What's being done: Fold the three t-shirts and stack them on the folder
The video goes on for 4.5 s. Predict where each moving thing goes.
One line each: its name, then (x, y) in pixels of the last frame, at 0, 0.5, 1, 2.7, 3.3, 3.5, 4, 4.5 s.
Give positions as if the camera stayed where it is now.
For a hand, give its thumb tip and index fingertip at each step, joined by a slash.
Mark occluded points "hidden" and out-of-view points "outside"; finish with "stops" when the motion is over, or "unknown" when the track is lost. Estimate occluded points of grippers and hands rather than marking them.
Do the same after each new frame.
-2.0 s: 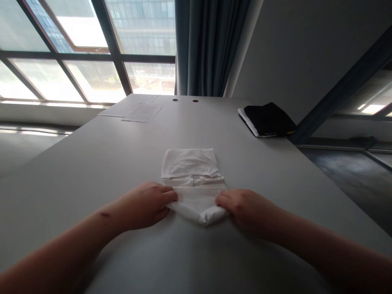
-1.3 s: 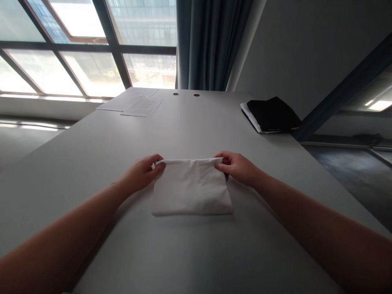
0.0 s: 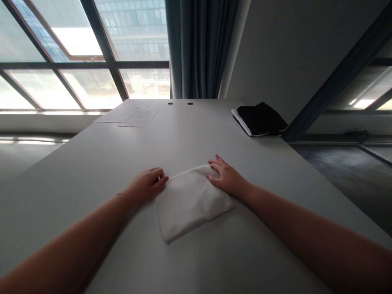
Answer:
white t-shirt: (192, 201) (197, 203) (195, 200) hidden (278, 115) (274, 113) (272, 114) (258, 117)
left hand: (168, 179)/(164, 183) (182, 190)/(181, 183) (174, 182)/(172, 185) (169, 180)/(169, 181) stops
right hand: (208, 176)/(207, 171) (208, 172)/(208, 164) (214, 186)/(202, 175) unknown

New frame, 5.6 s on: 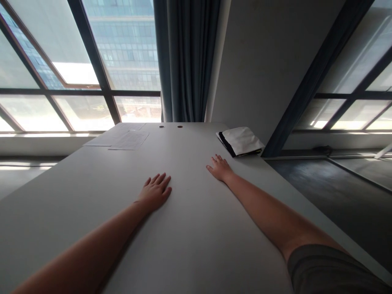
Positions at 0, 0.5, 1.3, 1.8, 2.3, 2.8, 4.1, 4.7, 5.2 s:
left hand: (170, 188)/(170, 177) (191, 183)/(183, 173) (167, 170)/(161, 164) (151, 168)/(144, 164) (158, 169)/(155, 164) (159, 172)/(159, 166) stops
right hand: (207, 166)/(211, 158) (202, 170)/(207, 162) (198, 174)/(203, 165) (199, 175)/(201, 166) unknown

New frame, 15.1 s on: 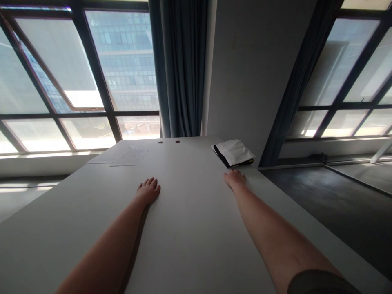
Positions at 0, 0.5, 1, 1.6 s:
white t-shirt: (235, 152) (235, 152) (234, 150) (222, 160)
stack of folded black and white t-shirts: (225, 159) (225, 159) (226, 159) (218, 173)
right hand: (226, 174)/(229, 173) (229, 168)/(232, 165) (231, 165)/(233, 166) (219, 181)/(217, 180)

